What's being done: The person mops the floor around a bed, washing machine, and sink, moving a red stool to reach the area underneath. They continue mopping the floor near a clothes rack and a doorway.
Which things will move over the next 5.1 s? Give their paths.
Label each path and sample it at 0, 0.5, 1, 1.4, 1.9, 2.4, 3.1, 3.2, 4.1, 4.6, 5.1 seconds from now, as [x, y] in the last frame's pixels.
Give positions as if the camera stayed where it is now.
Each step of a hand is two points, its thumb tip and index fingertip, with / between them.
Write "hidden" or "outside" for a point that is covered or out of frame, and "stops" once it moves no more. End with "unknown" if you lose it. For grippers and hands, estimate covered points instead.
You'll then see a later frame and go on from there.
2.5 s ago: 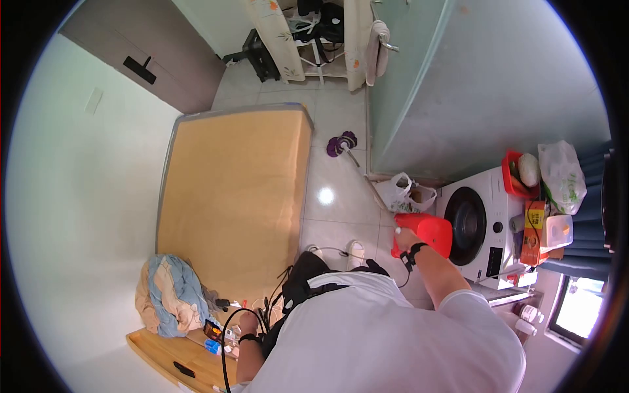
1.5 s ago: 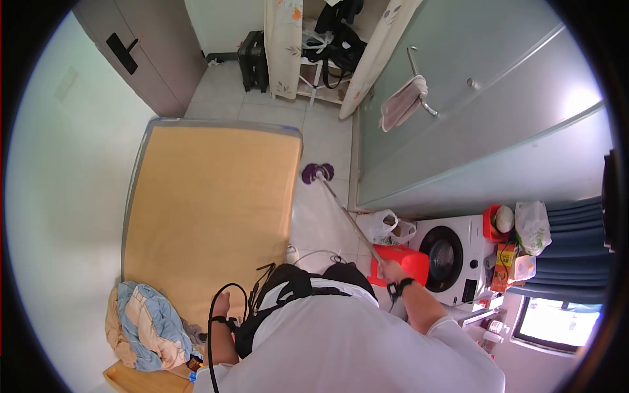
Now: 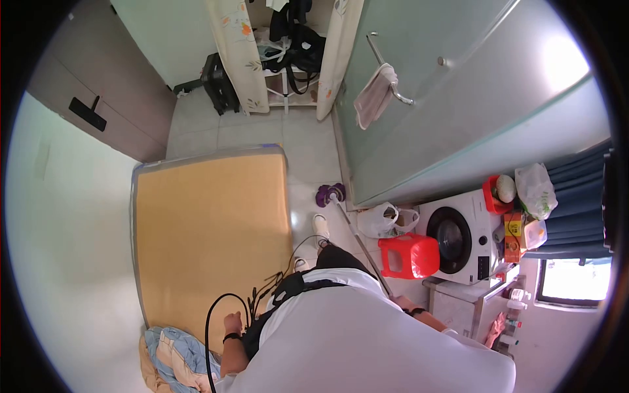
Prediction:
mop with purple head and metal handle: [356, 236] [346, 151] [347, 134] [358, 173] [357, 190] [329, 121] [348, 187] [349, 194] [291, 109] [261, 90] [246, 85]
left hand: [241, 313]/[242, 317] [228, 287]/[229, 295] [240, 287]/[241, 294] [228, 268]/[228, 269] [218, 238]/[219, 246] [209, 242]/[209, 250] [211, 236]/[212, 242] [211, 228]/[212, 236] [224, 256]/[228, 262] [243, 240]/[247, 244] [263, 244]/[269, 247]
right hand: [392, 297]/[394, 304] [369, 195]/[372, 207] [372, 181]/[376, 185] [397, 234]/[401, 242] [398, 250]/[405, 257] [359, 163]/[362, 167] [402, 241]/[411, 247] [406, 244]/[412, 245] [335, 124]/[341, 124] [304, 97]/[313, 95] [279, 81]/[289, 81]

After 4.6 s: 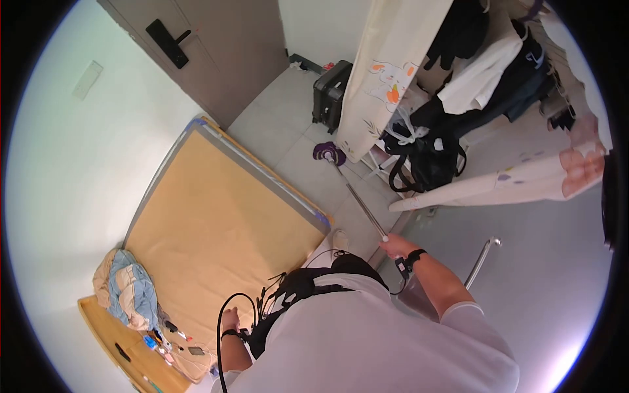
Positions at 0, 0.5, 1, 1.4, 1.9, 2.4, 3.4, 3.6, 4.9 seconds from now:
mop with purple head and metal handle: [354, 193] [347, 163] [381, 211] [382, 215] [337, 174] [348, 194] [328, 197] [309, 185] [378, 214]
left hand: [236, 307]/[238, 312] [249, 324]/[251, 329] [246, 299]/[249, 305] [240, 289]/[243, 295] [239, 320]/[243, 325] [249, 322]/[252, 327] [244, 318]/[246, 323] [237, 319]/[240, 325] [238, 288]/[238, 295]
right hand: [382, 245]/[389, 251] [380, 194]/[388, 198] [440, 247]/[448, 248] [441, 253]/[449, 253] [382, 212]/[389, 212] [412, 230]/[417, 230] [386, 227]/[393, 228] [359, 213]/[367, 217] [438, 240]/[445, 238]

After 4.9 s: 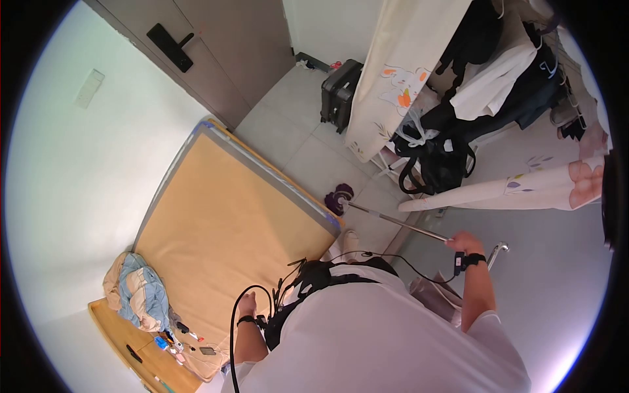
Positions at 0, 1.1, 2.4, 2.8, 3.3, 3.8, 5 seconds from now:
mop with purple head and metal handle: [391, 219] [272, 133] [356, 165] [300, 141] [270, 133] [351, 166] [270, 118]
left hand: [253, 292]/[253, 298] [279, 321]/[284, 325] [278, 307]/[284, 311] [305, 323]/[308, 327] [326, 337]/[326, 337] [304, 317]/[306, 320] [310, 319]/[316, 322]
right hand: [448, 244]/[454, 242] [303, 154]/[311, 160] [428, 173]/[431, 177] [360, 154]/[366, 157] [311, 149]/[313, 149] [430, 188]/[431, 191] [321, 132]/[323, 132]

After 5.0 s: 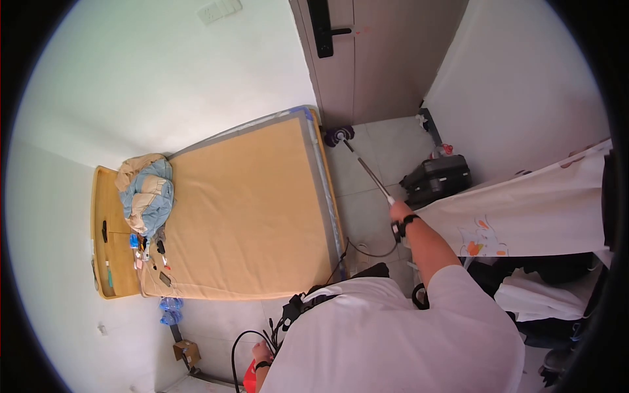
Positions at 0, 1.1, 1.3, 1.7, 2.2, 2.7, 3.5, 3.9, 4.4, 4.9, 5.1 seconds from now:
mop with purple head and metal handle: [364, 164] [387, 205] [372, 163] [379, 173] [403, 254] [396, 207] [393, 184] [398, 258] [395, 218] [386, 147] [387, 145]
left hand: [266, 340]/[268, 345] [258, 329]/[262, 338] [264, 345]/[265, 343] [266, 342]/[267, 346] [259, 329]/[260, 333] [259, 329]/[263, 338] [268, 348]/[268, 350] [248, 324]/[249, 329] [244, 315]/[245, 321] [261, 324]/[262, 329] [264, 336]/[264, 333]
right hand: [394, 212]/[395, 212] [419, 293]/[418, 290] [403, 211]/[401, 217] [417, 236]/[419, 237] [431, 315]/[431, 315] [422, 278]/[422, 279] [426, 260]/[426, 256] [426, 311]/[427, 316] [414, 278]/[419, 283] [403, 184]/[408, 190] [404, 183]/[408, 190]

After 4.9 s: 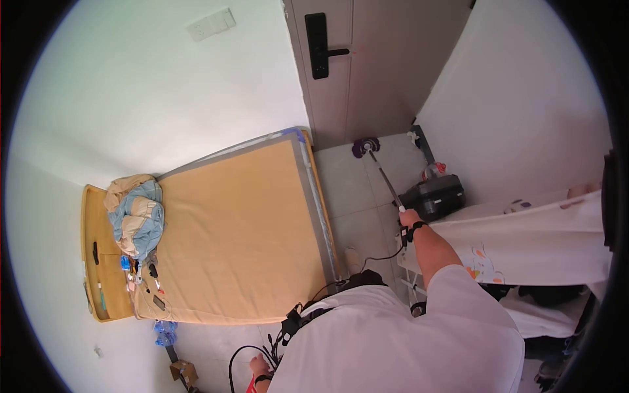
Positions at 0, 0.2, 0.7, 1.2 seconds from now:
mop with purple head and metal handle: [383, 175] [383, 173] [397, 243] [393, 243]
left hand: [264, 354]/[264, 358] [267, 363]/[266, 361] [240, 331]/[241, 337] [237, 326]/[238, 332]
right hand: [400, 212]/[404, 218] [401, 211]/[405, 217] [415, 312]/[420, 315] [402, 305]/[404, 310]

